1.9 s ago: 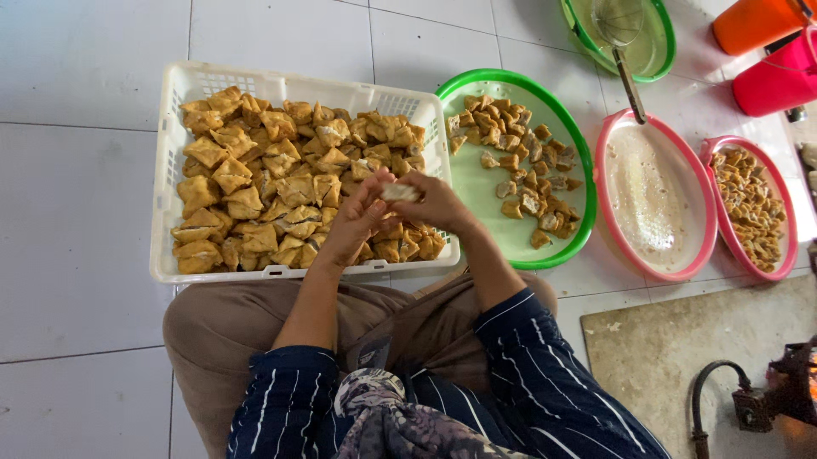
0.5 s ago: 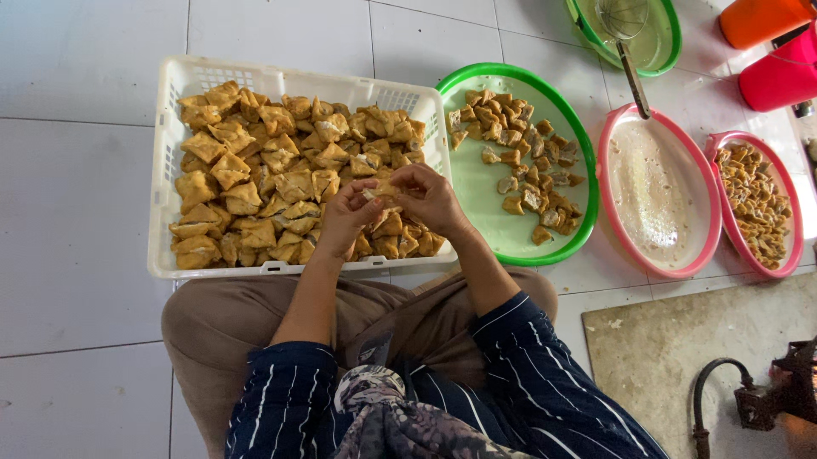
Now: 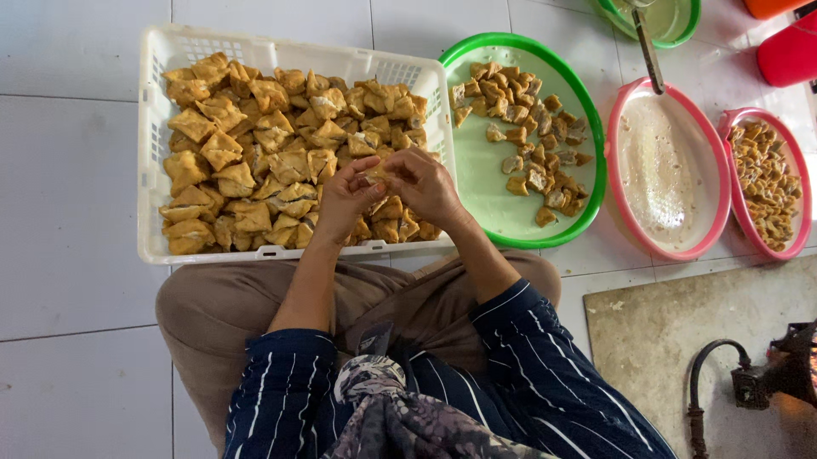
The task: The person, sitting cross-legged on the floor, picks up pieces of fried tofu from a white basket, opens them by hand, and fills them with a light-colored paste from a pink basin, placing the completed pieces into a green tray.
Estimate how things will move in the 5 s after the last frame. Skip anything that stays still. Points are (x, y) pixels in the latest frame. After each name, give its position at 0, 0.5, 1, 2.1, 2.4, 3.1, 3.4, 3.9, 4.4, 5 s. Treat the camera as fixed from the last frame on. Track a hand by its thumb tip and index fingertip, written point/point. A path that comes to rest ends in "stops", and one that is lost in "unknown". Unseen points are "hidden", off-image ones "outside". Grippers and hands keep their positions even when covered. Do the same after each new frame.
fried tofu piece: (378, 172) (374, 177) (433, 134) (395, 118) (389, 117) hidden hidden hidden hidden hidden
fried tofu piece: (517, 185) (517, 185) (517, 185) (517, 185) (517, 185) (517, 185) (517, 185) (497, 176) (403, 188) (405, 174)
left hand: (383, 184)/(373, 161) (383, 180)/(369, 164) (359, 168)/(354, 161) (353, 169)/(352, 158) (351, 168)/(351, 158) (359, 168)/(352, 159) (359, 168)/(353, 160) (365, 171)/(360, 160) (377, 176)/(386, 164) (373, 178)/(378, 170)
right hand: (387, 179)/(384, 164) (378, 197)/(372, 167) (421, 145)/(428, 128) (399, 126)/(395, 110) (397, 125)/(384, 109) (543, 195)/(546, 187) (512, 192)/(524, 168) (494, 183)/(500, 175) (412, 194)/(411, 170) (421, 175)/(431, 154)

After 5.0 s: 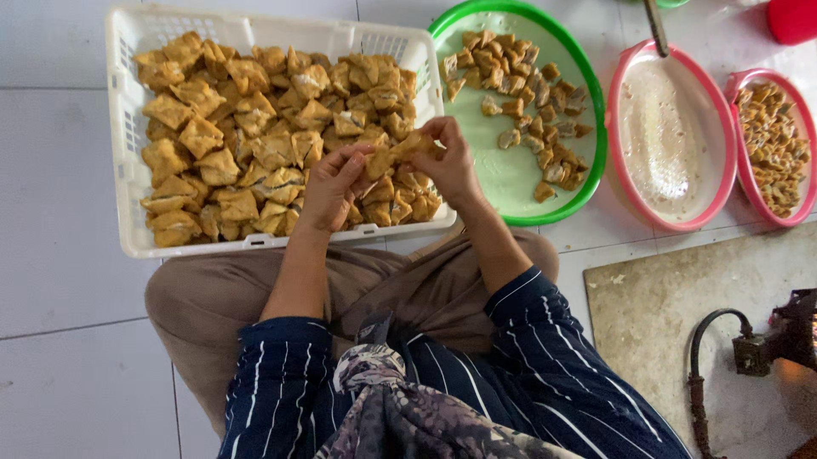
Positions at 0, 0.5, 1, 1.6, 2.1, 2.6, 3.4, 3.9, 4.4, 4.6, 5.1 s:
round green tray: (516, 111) (516, 111) (516, 111) (516, 111) (516, 111) (495, 129) (506, 110) (503, 83) (488, 78) (507, 79) (507, 79)
fried tofu piece: (396, 153) (388, 158) (371, 158) (266, 79) (262, 78) (267, 85) (266, 70) (263, 79) (263, 73) stops
left hand: (363, 158)/(369, 150) (396, 188)/(382, 139) (371, 163)/(362, 143) (271, 76)/(250, 62) (269, 84)/(268, 87) (282, 103)/(282, 73) (293, 84)/(283, 59) (282, 69)/(277, 42) (281, 65)/(280, 37) (276, 62)/(277, 37) (286, 66)/(289, 43)
right hand: (414, 153)/(424, 130) (398, 165)/(402, 134) (392, 170)/(386, 145) (437, 125)/(432, 114) (562, 94)/(560, 87) (573, 174)/(570, 178) (532, 225)/(543, 215) (488, 188)/(504, 186) (430, 106)/(439, 123) (467, 106)/(457, 101) (474, 134)/(471, 126)

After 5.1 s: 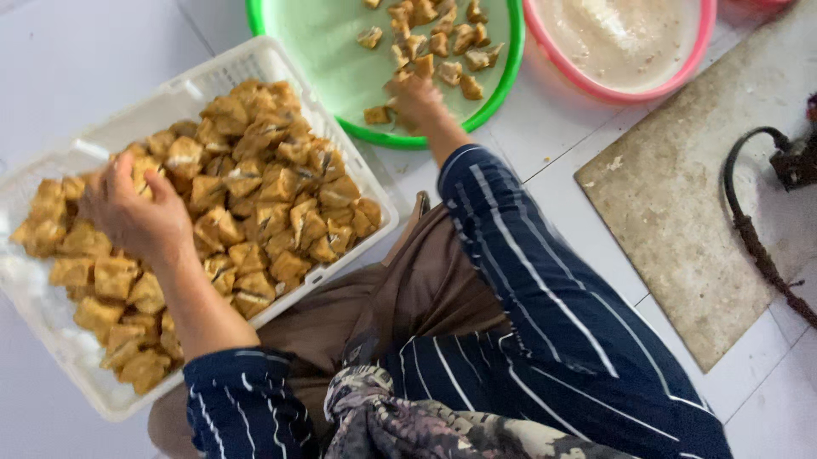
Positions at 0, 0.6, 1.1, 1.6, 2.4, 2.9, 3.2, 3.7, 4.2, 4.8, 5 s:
fried tofu piece: hidden hidden hidden (411, 96) (332, 208) (318, 198) (304, 181) (295, 198) (293, 205) (238, 244) (227, 252)
left hand: (147, 178)/(132, 157) (168, 190)/(171, 171) (183, 231)/(189, 214) (196, 247)/(199, 237) (299, 209)/(297, 188) (292, 206)/(287, 199) (287, 198)/(282, 188) (273, 196)/(267, 179) (292, 197)/(272, 189) (235, 227)/(200, 219) (229, 235)/(197, 234)
right hand: (395, 101)/(389, 92) (404, 109)/(413, 104) (391, 119)/(388, 107) (399, 105)/(405, 95) (342, 207)/(313, 193) (336, 210)/(314, 186) (304, 164)/(295, 141) (299, 196)/(274, 188) (299, 194)/(267, 169) (520, 49)/(576, 9) (499, 50)/(539, 6)

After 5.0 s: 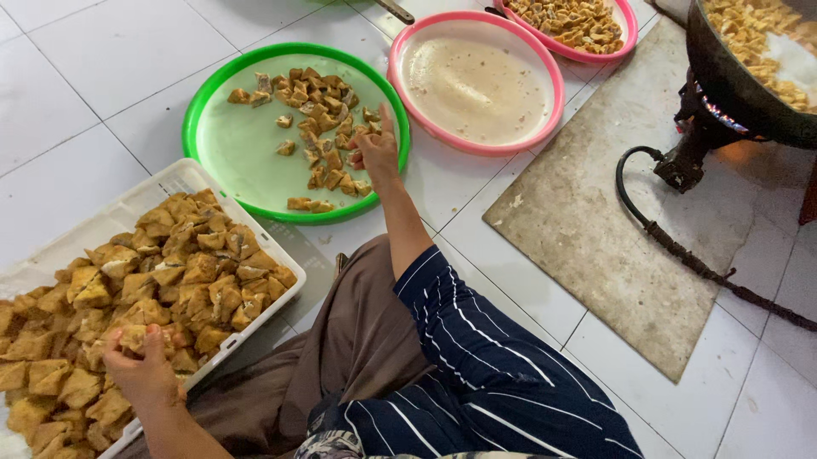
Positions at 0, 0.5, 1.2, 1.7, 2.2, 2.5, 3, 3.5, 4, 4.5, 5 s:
fried tofu piece: (138, 339) (142, 337) (132, 334) (142, 308) (156, 287) (156, 287) (156, 287) (156, 287) (156, 287) hidden hidden
fried tofu piece: (306, 204) (306, 204) (306, 204) (306, 204) (306, 204) (306, 204) (306, 204) (306, 204) (306, 204) (291, 206) (272, 199)
left hand: (148, 326)/(118, 331) (166, 328)/(133, 324) (167, 331)/(129, 321) (176, 302)/(136, 285) (181, 282)/(153, 269) (174, 292)/(144, 279) (170, 292)/(149, 274) (155, 305)/(127, 292) (144, 306)/(126, 297) (154, 305)/(139, 291) (165, 305)/(156, 290)
right hand: (357, 138)/(383, 104) (325, 180)/(310, 166) (370, 146)/(385, 126) (436, 139)/(473, 116) (430, 145)/(455, 124) (428, 155)/(456, 134) (571, 164)/(629, 155) (452, 142)/(452, 127) (299, 205)/(304, 196) (285, 224)/(284, 204) (261, 194)/(257, 182)

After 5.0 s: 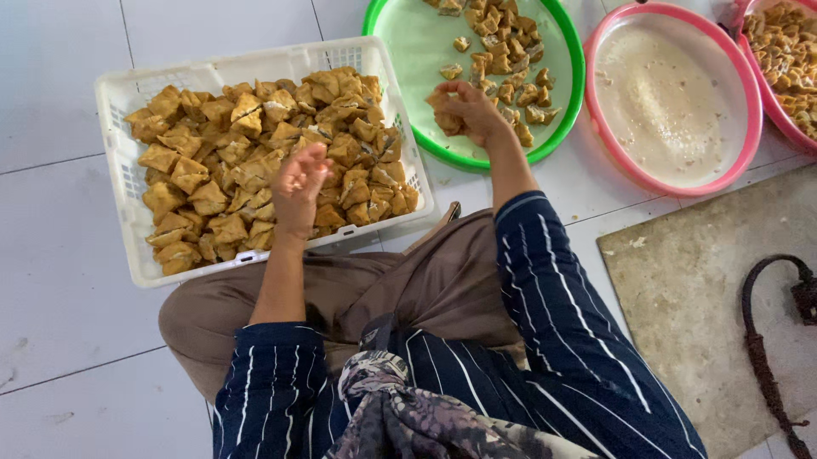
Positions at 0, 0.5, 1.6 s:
fried tofu piece: (448, 117) (371, 176) (346, 176)
left hand: (325, 166)/(325, 148) (355, 181)/(354, 162) (359, 182)/(340, 159)
right hand: (438, 107)/(437, 92) (384, 196)/(371, 160) (366, 186)/(362, 158)

